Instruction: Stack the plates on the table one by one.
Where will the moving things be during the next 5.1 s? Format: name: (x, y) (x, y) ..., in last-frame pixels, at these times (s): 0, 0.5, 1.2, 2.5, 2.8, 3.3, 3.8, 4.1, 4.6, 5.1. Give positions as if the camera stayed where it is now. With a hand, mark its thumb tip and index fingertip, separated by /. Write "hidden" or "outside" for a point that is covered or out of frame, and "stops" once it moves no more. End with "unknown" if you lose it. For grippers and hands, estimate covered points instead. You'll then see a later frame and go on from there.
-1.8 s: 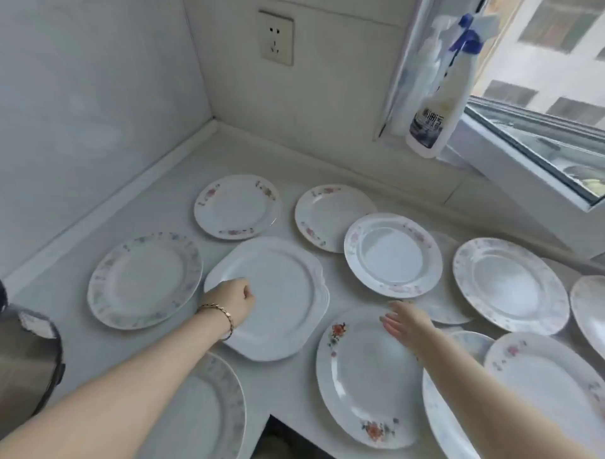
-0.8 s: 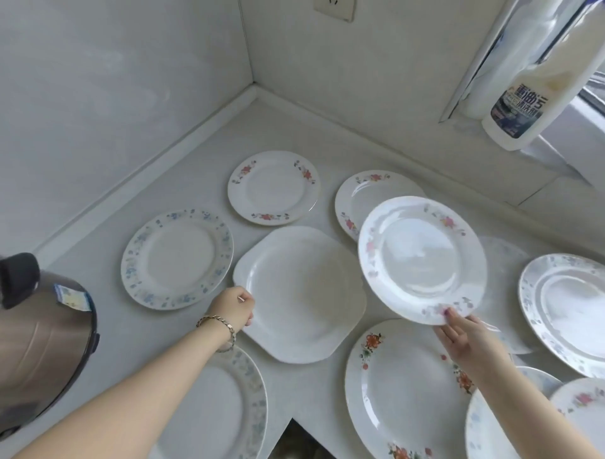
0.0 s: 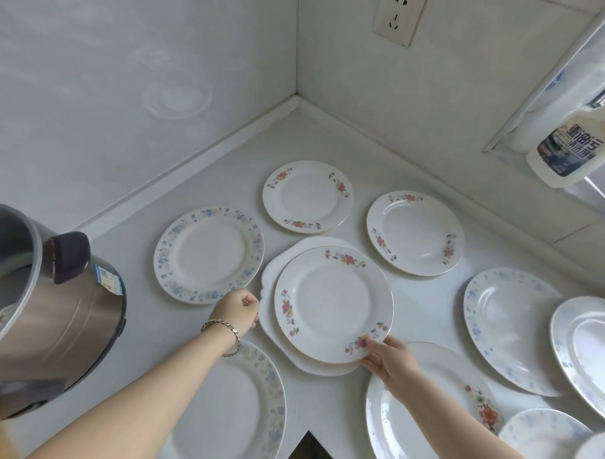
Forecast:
white plate with pink flowers: (334, 304) (324, 302) (326, 300) (322, 300) (322, 300) (322, 300) hidden hidden hidden hidden
white plate with pink flowers: (415, 233) (415, 233) (415, 233) (398, 258) (334, 298) (329, 300) (325, 299) stops
white plate with blue-green floral rim: (222, 409) (222, 409) (222, 409) (222, 409) (222, 409) (222, 409) (222, 409) (222, 409) (217, 422) (226, 382)
left hand: (251, 304)/(259, 307) (257, 303)/(266, 308) (282, 279)/(289, 283) (255, 282)/(264, 286) (242, 292)/(251, 296) (227, 301)/(235, 305) (229, 300)/(238, 305) (221, 316)/(229, 319) (181, 355)/(171, 381) (165, 330)/(160, 356)
right hand: (362, 342)/(360, 337) (350, 339)/(357, 349) (353, 341)/(369, 350) (433, 300)/(434, 292) (376, 335)/(373, 326) (369, 338)/(366, 328) (367, 340)/(365, 340) (373, 340)/(376, 337) (342, 352)/(335, 346) (388, 339)/(379, 331)

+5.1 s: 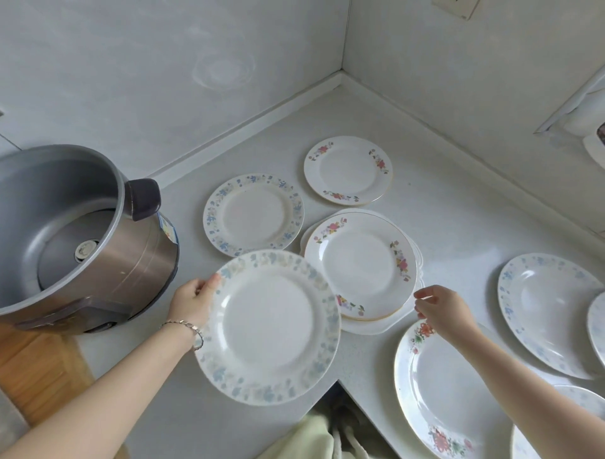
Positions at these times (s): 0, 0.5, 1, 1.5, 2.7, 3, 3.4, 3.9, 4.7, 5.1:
white plate with blue-green floral rim: (268, 326) (344, 263) (354, 268) (356, 268) (360, 270) (360, 270) (360, 270) hidden hidden hidden
white plate with blue floral rim: (253, 215) (253, 215) (253, 215) (253, 215) (254, 215) (253, 208) (327, 214) (359, 261) (360, 266) (361, 266)
left hand: (219, 272)/(214, 293) (295, 233)/(298, 250) (309, 246)/(310, 262) (318, 255)/(302, 260) (253, 240)/(253, 242) (250, 236)/(252, 233) (294, 246)/(295, 239) (321, 283)/(324, 274) (324, 282)/(321, 297) (313, 261)/(300, 283)
right hand: (421, 304)/(413, 297) (464, 311)/(454, 304) (463, 312)/(454, 304) (451, 317)/(442, 310) (432, 302)/(422, 296) (436, 308)/(427, 303) (456, 313)/(446, 306) (468, 326)/(457, 319) (465, 330)/(454, 324) (458, 328)/(447, 321)

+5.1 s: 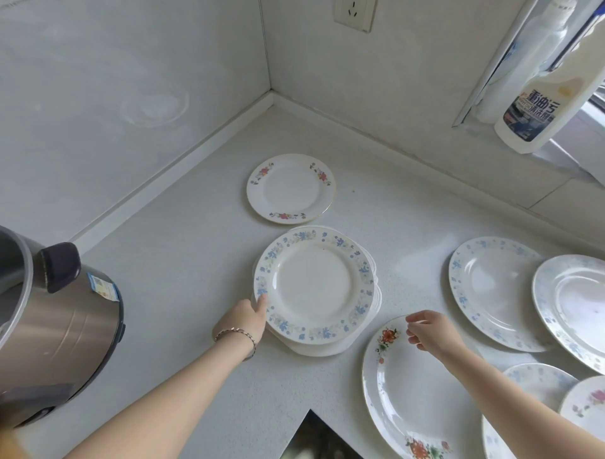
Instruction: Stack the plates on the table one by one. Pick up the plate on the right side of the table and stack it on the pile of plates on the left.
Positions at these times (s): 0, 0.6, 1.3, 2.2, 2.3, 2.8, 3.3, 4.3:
white plate with pink flowers: (291, 188) (289, 185) (319, 188) (325, 286) (324, 287) (315, 283) (316, 283) (310, 279)
left hand: (262, 292)/(255, 316) (231, 237)/(236, 240) (223, 270)/(229, 269) (213, 305)/(221, 304) (213, 307)/(220, 307) (216, 311)/(224, 310) (215, 314)/(222, 314) (553, 405)/(556, 406)
right hand: (415, 330)/(405, 323) (325, 208)/(323, 210) (362, 209)/(360, 206) (372, 310)/(367, 305) (372, 313)/(367, 307) (339, 315)/(355, 285) (294, 378)/(301, 339) outside

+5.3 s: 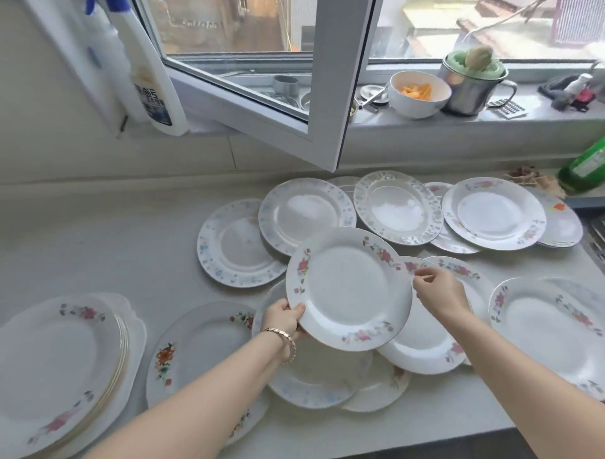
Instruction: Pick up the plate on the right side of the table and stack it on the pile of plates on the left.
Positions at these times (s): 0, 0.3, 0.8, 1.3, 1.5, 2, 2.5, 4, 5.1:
white plate with pink flowers: (349, 289) (247, 275) (12, 369) (1, 376) outside outside outside outside hidden
white plate with blue floral rim: (312, 358) (312, 358) (312, 358) (312, 358) (312, 358) (312, 358) (312, 358) (88, 331) (15, 380)
left hand: (301, 308)/(305, 305) (199, 312)/(201, 307) outside (0, 428)/outside outside outside (91, 372)/(75, 401) (30, 392)/(17, 389) outside
right hand: (419, 278)/(411, 274) (351, 267)/(348, 277) (207, 295)/(207, 303) (214, 306)/(208, 313) (217, 309)/(210, 315) (214, 319)/(209, 325) (245, 305)/(240, 310) (255, 301)/(247, 304) (210, 322)/(207, 327)

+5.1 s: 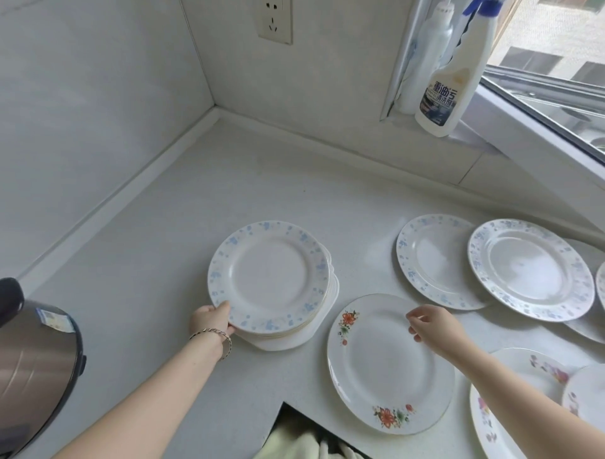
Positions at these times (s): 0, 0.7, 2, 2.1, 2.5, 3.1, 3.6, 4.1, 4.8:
white plate with orange flowers: (391, 363) (391, 363) (385, 259) (357, 248) (301, 267) (295, 273) (277, 275) (260, 278) (260, 278)
left hand: (229, 305)/(230, 309) (235, 297)/(224, 321) (203, 329)/(210, 341) (201, 334)/(208, 343) (197, 342)/(202, 349) (198, 341)/(202, 346) (194, 342)/(198, 347) (249, 280)/(255, 291) (375, 288)/(382, 295)
right hand: (412, 319)/(405, 320) (420, 331)/(412, 323) (424, 230)/(434, 221) (404, 228)/(413, 219) (343, 261)/(352, 261) (335, 272)/(341, 268) (317, 276)/(328, 273) (376, 292)/(373, 299) (526, 296)/(517, 303)

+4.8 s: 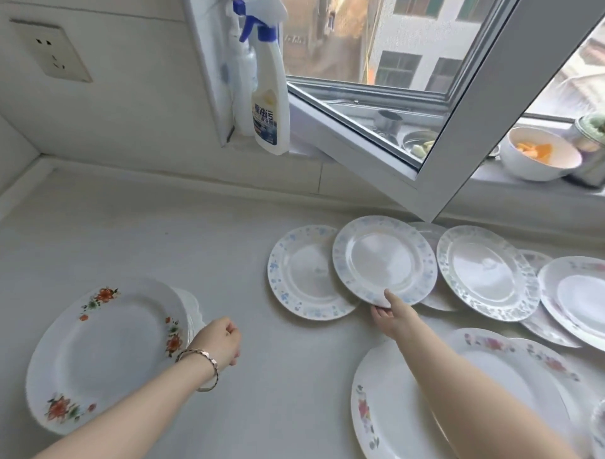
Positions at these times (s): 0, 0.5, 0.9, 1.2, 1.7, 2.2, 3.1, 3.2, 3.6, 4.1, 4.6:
white plate with blue floral rim: (384, 261) (372, 268) (270, 270) (172, 307) (143, 330) (142, 340) (119, 348) stops
white plate with blue floral rim: (312, 272) (312, 272) (312, 272) (312, 272) (312, 272) (312, 272) (312, 272) (312, 272) (317, 269) (211, 281) (142, 346)
left hand: (234, 330)/(236, 338) (215, 332)/(217, 339) (113, 360)/(118, 370) (1, 435)/(16, 436) (2, 446)/(13, 445) (4, 453)/(13, 448) outside outside/(53, 458) (61, 444)/(65, 447) (45, 457)/(54, 456) outside
right hand: (381, 289)/(381, 295) (380, 307)/(383, 301) (305, 311)/(304, 300) (222, 331)/(214, 322) (189, 348)/(181, 341) (186, 355)/(183, 352) (286, 313)/(295, 321) (297, 307)/(305, 317) (305, 301)/(302, 296) (242, 326)/(237, 311) (187, 372)/(176, 359)

